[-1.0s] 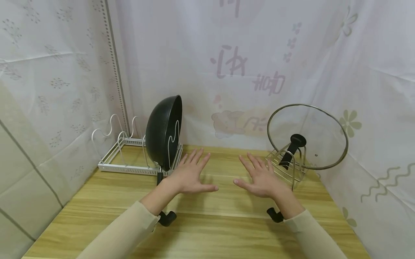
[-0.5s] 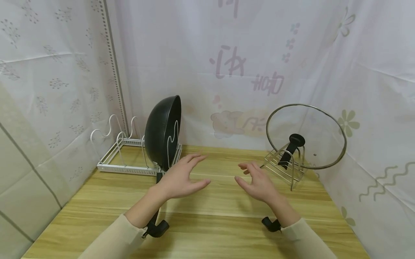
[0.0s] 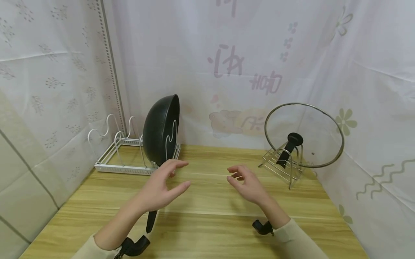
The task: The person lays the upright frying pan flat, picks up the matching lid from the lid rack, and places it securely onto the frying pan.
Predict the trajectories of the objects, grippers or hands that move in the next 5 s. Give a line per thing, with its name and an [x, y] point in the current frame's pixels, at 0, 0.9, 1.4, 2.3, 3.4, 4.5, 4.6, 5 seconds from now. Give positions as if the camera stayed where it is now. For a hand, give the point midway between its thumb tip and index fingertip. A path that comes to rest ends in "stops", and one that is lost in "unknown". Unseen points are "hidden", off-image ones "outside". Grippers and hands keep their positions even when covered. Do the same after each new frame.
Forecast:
left hand: [184, 174] [147, 179] [150, 191] [158, 210] stops
right hand: [222, 175] [195, 179] [185, 176] [148, 178] [144, 175] [145, 177] stops

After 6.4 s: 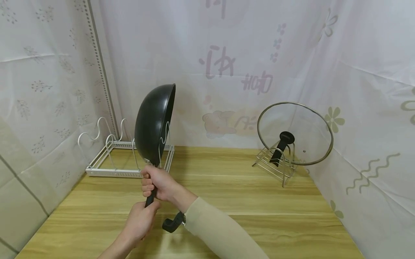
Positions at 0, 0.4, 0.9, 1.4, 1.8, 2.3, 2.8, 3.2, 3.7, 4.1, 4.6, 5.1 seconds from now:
black frying pan: [154, 126] [153, 122] [151, 117] [150, 112] [150, 108] [153, 105] [161, 105] [168, 107] [176, 109] [182, 110] [187, 111] [194, 115]
left hand: [150, 212] [150, 212] [150, 210] [149, 209] [149, 208] [150, 207] [156, 206] [161, 207] [164, 209] [166, 209] [169, 210] [170, 209]
right hand: [138, 177] [137, 176] [136, 174] [136, 172] [135, 171] [137, 169] [144, 169] [149, 168] [155, 167] [159, 166] [165, 166] [170, 164]

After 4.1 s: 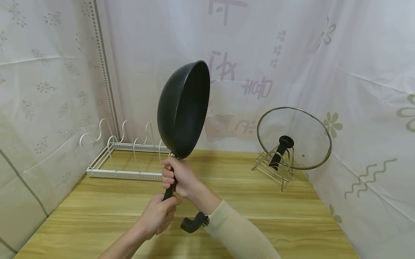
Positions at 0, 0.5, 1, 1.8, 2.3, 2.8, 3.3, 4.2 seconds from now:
black frying pan: [184, 112] [189, 114] [196, 118] [206, 124] [210, 127] [212, 130] [213, 134] [214, 140]
left hand: [167, 210] [169, 211] [171, 209] [173, 207] [173, 205] [173, 203] [175, 201] [178, 199]
right hand: [161, 167] [166, 167] [171, 166] [179, 165] [181, 163] [183, 162] [186, 161] [190, 164]

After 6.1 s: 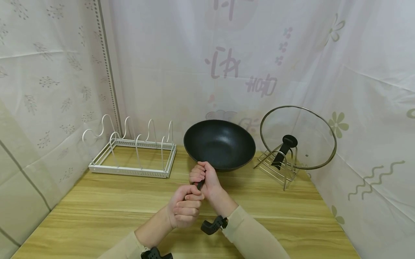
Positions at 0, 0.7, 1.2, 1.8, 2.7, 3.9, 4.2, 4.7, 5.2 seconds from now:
black frying pan: [219, 147] [220, 153] [220, 156] stops
left hand: [187, 198] [188, 202] [189, 205] [190, 206] [192, 208] [194, 209] [196, 209] [202, 205] [190, 205]
right hand: [196, 168] [197, 174] [198, 176] [199, 178] [199, 179] [199, 179] [197, 179] [194, 181] [201, 187]

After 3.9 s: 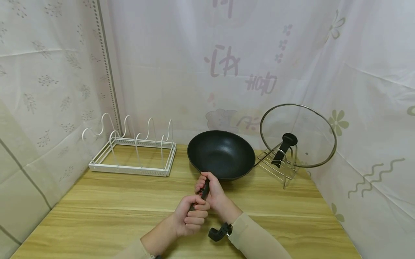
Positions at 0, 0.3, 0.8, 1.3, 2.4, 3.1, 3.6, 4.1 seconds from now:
left hand: [194, 207] [196, 207] [202, 203] [190, 203] [184, 196] [198, 195] stops
right hand: [199, 177] [196, 177] [194, 179] [201, 186] [235, 178] [250, 159] stops

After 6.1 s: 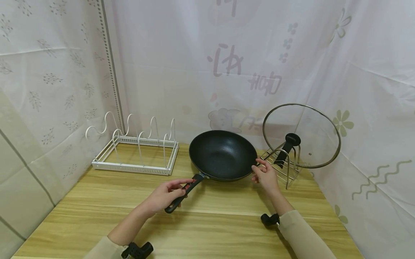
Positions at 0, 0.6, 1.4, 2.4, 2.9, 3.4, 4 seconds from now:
left hand: [184, 186] [179, 184] [176, 181] [171, 178] [169, 176] stops
right hand: [250, 163] [249, 165] [248, 167] [247, 169] stops

